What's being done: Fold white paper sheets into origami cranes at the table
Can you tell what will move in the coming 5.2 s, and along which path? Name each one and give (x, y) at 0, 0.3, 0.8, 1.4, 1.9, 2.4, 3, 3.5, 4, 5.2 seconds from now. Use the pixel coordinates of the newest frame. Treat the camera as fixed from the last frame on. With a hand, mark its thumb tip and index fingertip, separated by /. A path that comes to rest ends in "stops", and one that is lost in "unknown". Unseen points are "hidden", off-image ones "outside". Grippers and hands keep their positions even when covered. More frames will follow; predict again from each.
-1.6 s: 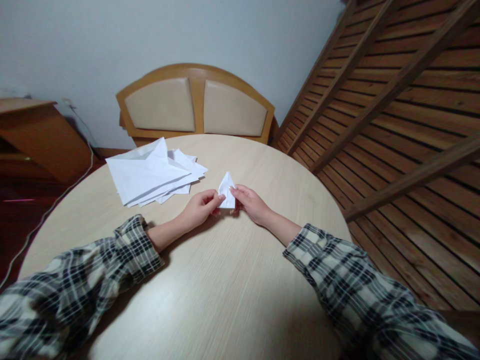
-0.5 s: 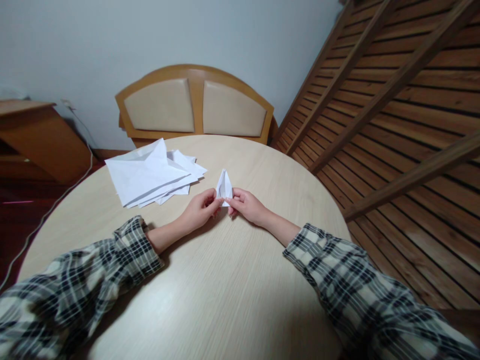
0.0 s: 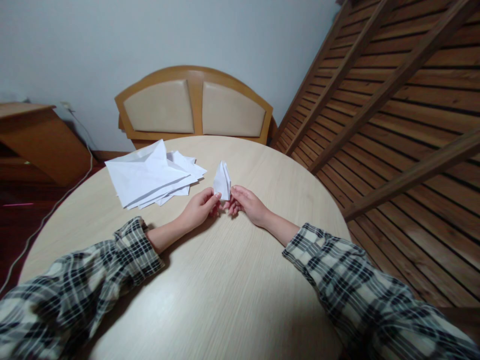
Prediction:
partly folded white paper crane: (222, 183) (220, 181) (222, 184) (224, 187) (224, 185) (222, 184) (224, 185) (225, 187) (223, 193) (227, 199)
left hand: (223, 195)/(219, 203) (221, 193)/(220, 200) (221, 196)/(216, 195) (228, 204)/(219, 199) (221, 197)/(221, 196) (219, 195)/(215, 192) (220, 197)/(215, 188) (222, 199)/(220, 197) (221, 195)/(216, 203) (228, 205)/(224, 207)
right hand: (226, 189)/(226, 198) (224, 194)/(225, 197) (224, 198)/(225, 200) (223, 201)/(227, 202) (224, 197)/(227, 200) (223, 194)/(223, 199) (224, 195)/(229, 196) (223, 197)/(229, 199) (221, 202)/(222, 201) (223, 199)/(222, 203)

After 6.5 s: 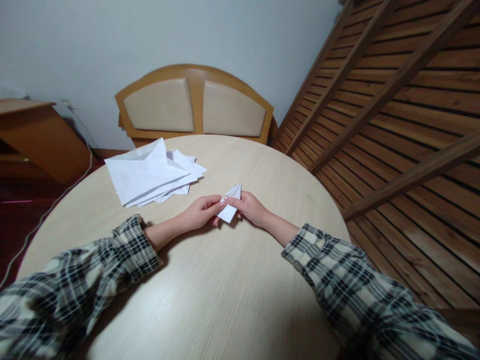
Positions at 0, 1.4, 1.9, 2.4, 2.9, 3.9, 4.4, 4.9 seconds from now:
partly folded white paper crane: (230, 204) (229, 208) (226, 196) (224, 196) (222, 192) (219, 184) stops
left hand: (228, 205)/(226, 215) (226, 205)/(221, 216) (222, 196)/(217, 208) (221, 195)/(220, 207) (220, 193)/(215, 205) (224, 196)/(218, 197) stops
right hand: (222, 198)/(226, 208) (237, 179)/(235, 207) (224, 189)/(230, 204) (224, 189)/(231, 205) (218, 199)/(229, 211) (221, 197)/(226, 205) (222, 198)/(226, 206) (223, 198)/(230, 187)

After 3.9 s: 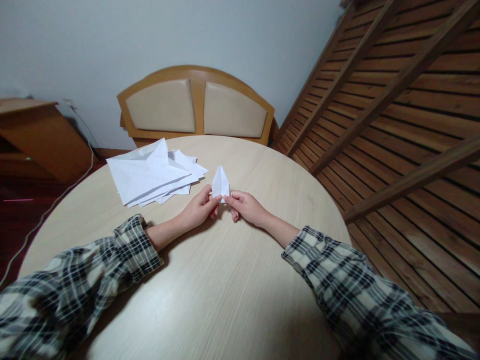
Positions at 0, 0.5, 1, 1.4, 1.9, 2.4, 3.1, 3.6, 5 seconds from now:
partly folded white paper crane: (221, 185) (222, 186) (223, 185) (224, 187) (223, 186) (225, 187) (224, 185) (225, 186) (225, 194)
right hand: (222, 197)/(226, 206) (223, 198)/(227, 206) (224, 198)/(231, 188) (226, 199)/(228, 187) (226, 199)/(224, 188) (224, 202)/(222, 197) (224, 199)/(222, 199) stops

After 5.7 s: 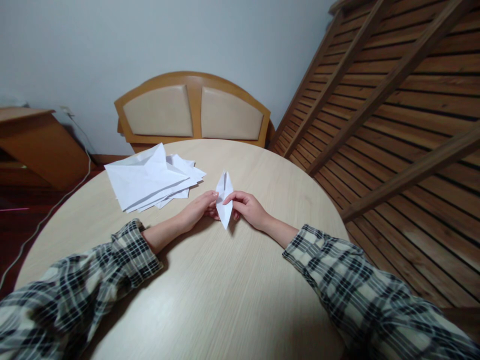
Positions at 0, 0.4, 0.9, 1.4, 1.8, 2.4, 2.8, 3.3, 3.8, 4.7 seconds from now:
right hand: (229, 205)/(224, 204) (228, 205)/(224, 206) (228, 207)/(225, 207) (225, 193)/(231, 199) (223, 197)/(229, 206) (223, 199)/(229, 207) (222, 199)/(229, 207) (222, 203)/(223, 207) (222, 201)/(223, 207) (226, 193)/(231, 205)

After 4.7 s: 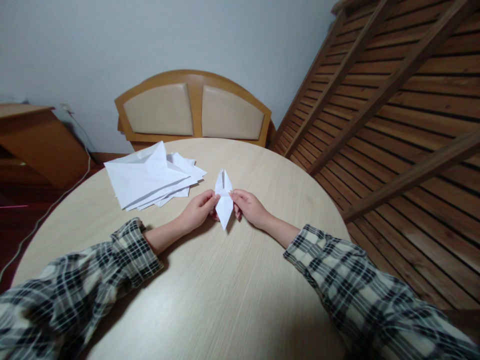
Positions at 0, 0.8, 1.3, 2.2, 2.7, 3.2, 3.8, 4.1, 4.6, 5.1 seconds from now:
partly folded white paper crane: (224, 198) (223, 195) (224, 195) (222, 189) (221, 189) (219, 189) (216, 195) (220, 194) stops
left hand: (223, 197)/(217, 206) (222, 193)/(215, 203) (223, 198)/(216, 202) (220, 195)/(215, 190) (223, 198)/(216, 195) (224, 197)/(219, 198) (218, 195)/(217, 200) (223, 197)/(221, 198) stops
right hand: (227, 192)/(232, 204) (225, 195)/(232, 205) (226, 195)/(232, 204) (224, 200)/(227, 198) (224, 202)/(228, 196) (223, 204)/(223, 194) (224, 205)/(225, 209) (225, 203)/(224, 195) (225, 203)/(218, 197) (225, 202)/(219, 199)

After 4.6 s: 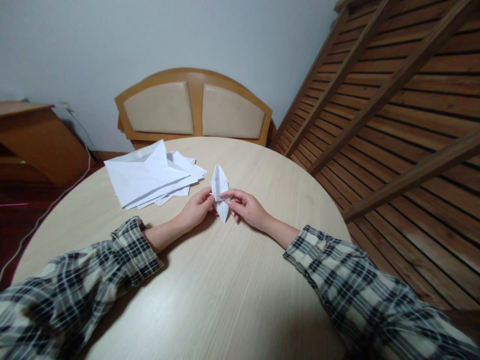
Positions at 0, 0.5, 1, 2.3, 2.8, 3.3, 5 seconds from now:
right hand: (225, 202)/(219, 197) (225, 202)/(219, 198) (228, 197)/(232, 190) (227, 200)/(223, 188) (225, 202)/(222, 198) stops

